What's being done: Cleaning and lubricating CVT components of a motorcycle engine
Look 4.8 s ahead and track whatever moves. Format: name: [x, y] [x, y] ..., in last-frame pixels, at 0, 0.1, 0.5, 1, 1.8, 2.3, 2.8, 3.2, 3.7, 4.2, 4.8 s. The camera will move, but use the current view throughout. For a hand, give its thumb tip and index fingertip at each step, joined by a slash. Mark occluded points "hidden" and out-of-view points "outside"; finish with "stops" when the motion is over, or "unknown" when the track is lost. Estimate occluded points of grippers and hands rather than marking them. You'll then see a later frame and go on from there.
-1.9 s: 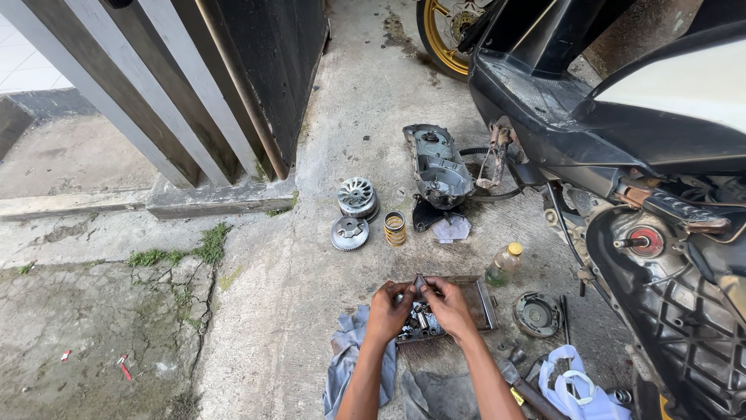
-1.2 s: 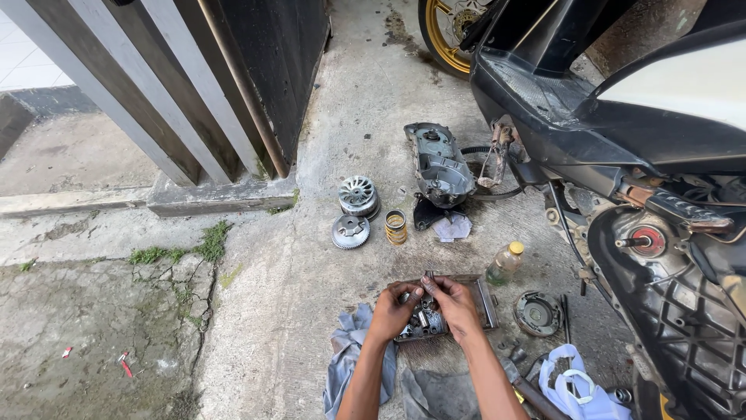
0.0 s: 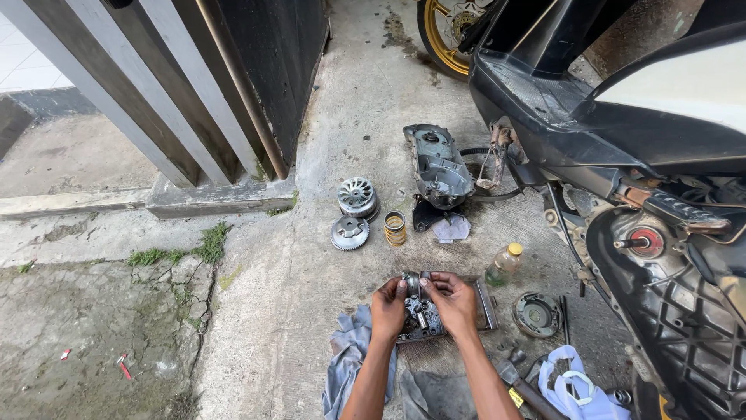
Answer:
right hand: [422, 284]/[429, 276] [422, 285]/[427, 279] [416, 285]/[420, 282] [416, 286]/[418, 284] [415, 288]/[415, 285] [417, 282]/[419, 284] [419, 282]/[420, 281] [421, 282]/[422, 278] [421, 280]/[422, 281] [422, 280]/[422, 281] [426, 275]/[426, 277]

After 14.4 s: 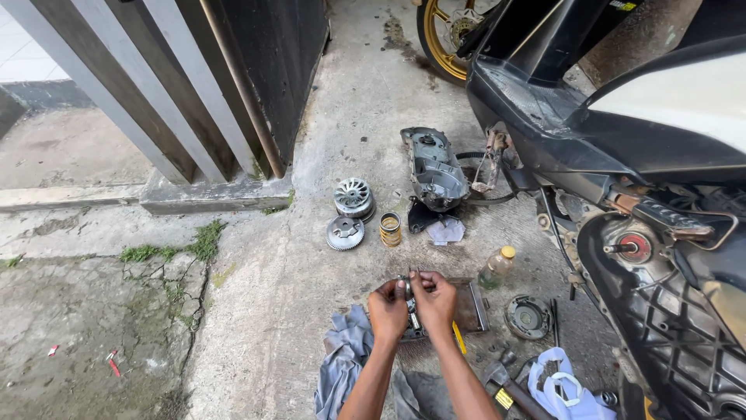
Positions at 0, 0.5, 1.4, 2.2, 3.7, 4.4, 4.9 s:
small thin scraper blade: [411, 271] [411, 273] hidden [432, 284] hidden hidden hidden
left hand: [400, 286]/[409, 287] [401, 285]/[406, 292] [387, 282]/[393, 287] [386, 287]/[390, 279] [395, 299]/[396, 297] stops
right hand: [411, 276]/[413, 278] [413, 281]/[414, 279] [406, 289]/[408, 285] [432, 290]/[434, 286] [420, 295]/[414, 288] stops

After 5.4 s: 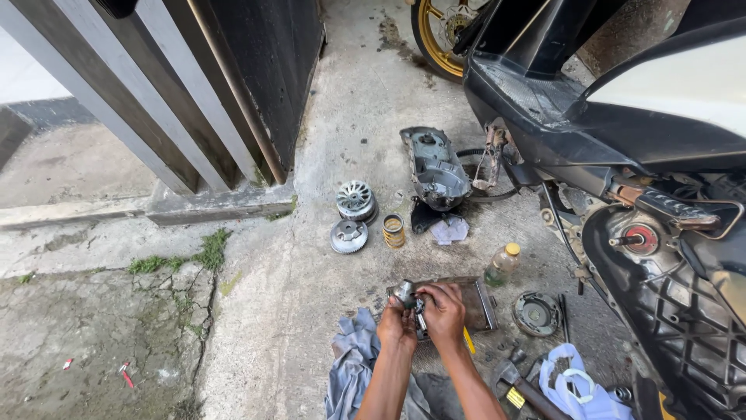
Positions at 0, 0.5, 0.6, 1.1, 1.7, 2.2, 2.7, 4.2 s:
left hand: [395, 302]/[397, 296] [395, 301]/[397, 295] [388, 295]/[393, 291] [388, 284]/[398, 286] [398, 286]/[405, 284] [402, 288]/[406, 283] [404, 288]/[405, 284] [395, 281]/[398, 276]
right hand: [425, 298]/[419, 290] [427, 298]/[418, 290] [435, 300]/[431, 292] [420, 291]/[423, 281] [417, 288]/[420, 282] [414, 287]/[415, 281] stops

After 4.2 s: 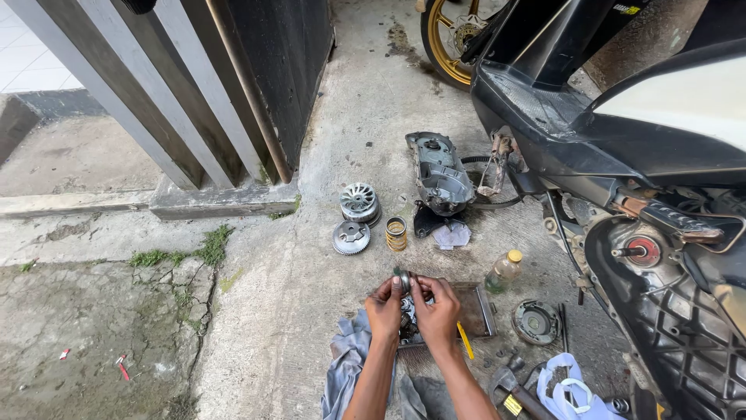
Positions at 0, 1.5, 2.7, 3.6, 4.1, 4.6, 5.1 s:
small thin scraper blade: hidden hidden hidden [428, 277] [427, 286] [419, 273] [451, 291]
right hand: [414, 285]/[418, 279] [414, 290]/[416, 283] [419, 293]/[421, 284] [430, 288]/[435, 282] [429, 296]/[431, 290] [420, 283]/[425, 278] [453, 295]/[460, 291]

